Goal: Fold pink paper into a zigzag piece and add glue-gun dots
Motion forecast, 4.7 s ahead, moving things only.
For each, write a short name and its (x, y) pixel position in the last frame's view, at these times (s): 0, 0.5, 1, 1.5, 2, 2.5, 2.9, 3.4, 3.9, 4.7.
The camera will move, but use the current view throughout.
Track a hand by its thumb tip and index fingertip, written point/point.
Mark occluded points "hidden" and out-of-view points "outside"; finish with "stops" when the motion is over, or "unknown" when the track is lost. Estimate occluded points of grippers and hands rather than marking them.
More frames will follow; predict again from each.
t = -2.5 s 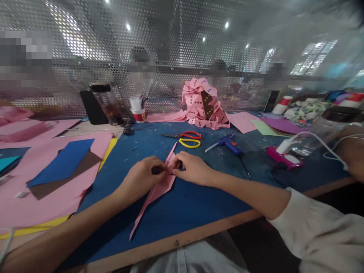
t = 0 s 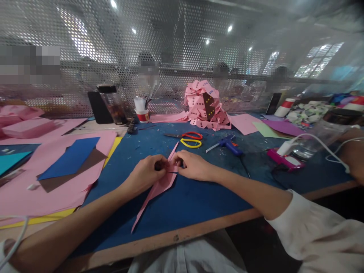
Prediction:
folded pink paper piece: (169, 177) (169, 177) (168, 173) (170, 173) (167, 175) (168, 172) (170, 170) (172, 166) (177, 167) (177, 168)
left hand: (163, 171)/(169, 167) (166, 169)/(169, 168) (162, 166)/(164, 165) (167, 169)/(167, 166) (167, 168)/(168, 166) (161, 166)/(165, 164) (160, 166)/(167, 165) (164, 167)/(169, 166) (171, 172)/(173, 168) (166, 170)/(168, 172)
right hand: (180, 168)/(173, 164) (177, 169)/(173, 165) (183, 161)/(177, 159) (183, 155)/(173, 151) (180, 158)/(174, 157) (186, 157)/(186, 160) (188, 156)/(191, 159) (184, 159)/(187, 161) (184, 160)/(187, 161) (179, 161)/(179, 161)

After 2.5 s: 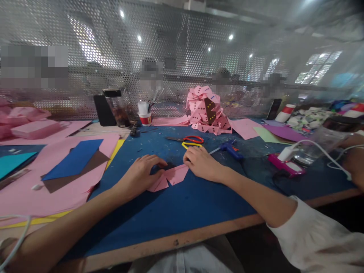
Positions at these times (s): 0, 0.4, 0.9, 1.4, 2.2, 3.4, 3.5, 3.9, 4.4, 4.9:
folded pink paper piece: (169, 175) (171, 173) (173, 169) (178, 170) (178, 172) (179, 175) stops
left hand: (162, 169)/(167, 167) (162, 169)/(168, 168) (166, 170)/(170, 169) (172, 175)/(174, 171) (167, 173)/(169, 175) (166, 173)/(167, 175) (166, 173)/(167, 175) (166, 173)/(167, 176) (170, 170)/(169, 174) (170, 170)/(167, 175)
right hand: (187, 161)/(187, 163) (189, 160)/(192, 163) (186, 163)/(188, 165) (185, 164)/(188, 165) (181, 165)/(181, 165) (174, 172)/(176, 168) stops

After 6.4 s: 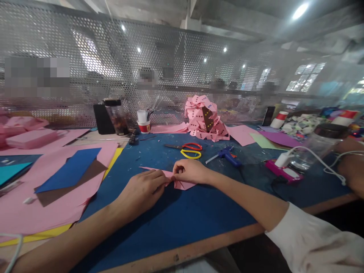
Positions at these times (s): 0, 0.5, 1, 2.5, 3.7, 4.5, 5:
folded pink paper piece: (179, 184) (178, 184) (178, 185) (177, 185) (169, 178) stops
left hand: (163, 183)/(170, 183) (161, 184)/(169, 185) (161, 184)/(169, 184) (159, 185)/(167, 187) stops

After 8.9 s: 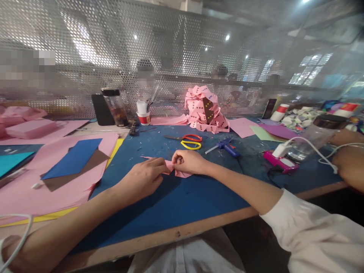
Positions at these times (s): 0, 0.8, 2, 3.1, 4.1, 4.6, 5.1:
folded pink paper piece: (170, 166) (170, 167) (179, 169) (169, 151) (169, 139) (176, 159) (172, 160)
left hand: (158, 174)/(169, 174) (159, 172)/(167, 176) (159, 175)/(174, 174) (161, 151)/(162, 146) (162, 153)/(162, 147) (158, 150)/(165, 152) (162, 155)/(162, 159)
right hand: (175, 167)/(175, 164) (176, 166)/(174, 164) (180, 159)/(179, 159) (176, 150)/(180, 149) (186, 141)/(182, 141) (184, 150)/(178, 150) (181, 151)/(175, 149)

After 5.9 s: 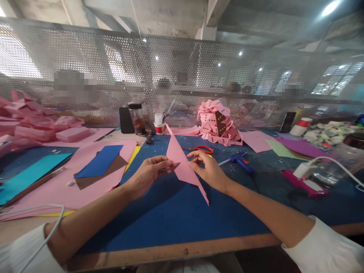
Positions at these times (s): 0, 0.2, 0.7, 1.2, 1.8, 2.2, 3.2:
folded pink paper piece: (183, 164) (183, 165) (182, 164) (189, 161) (189, 165) (184, 174) (181, 187)
left hand: (173, 161)/(174, 163) (173, 161)/(173, 162) (172, 159)/(171, 154) (174, 160)/(174, 155) (164, 152)/(178, 157) (167, 152)/(181, 159) (188, 171)/(184, 175)
right hand: (191, 163)/(188, 158) (190, 166)/(187, 158) (191, 167)/(185, 168) (199, 160)/(194, 157) (193, 158)/(192, 156) (184, 166)/(186, 164) (186, 163)/(186, 163)

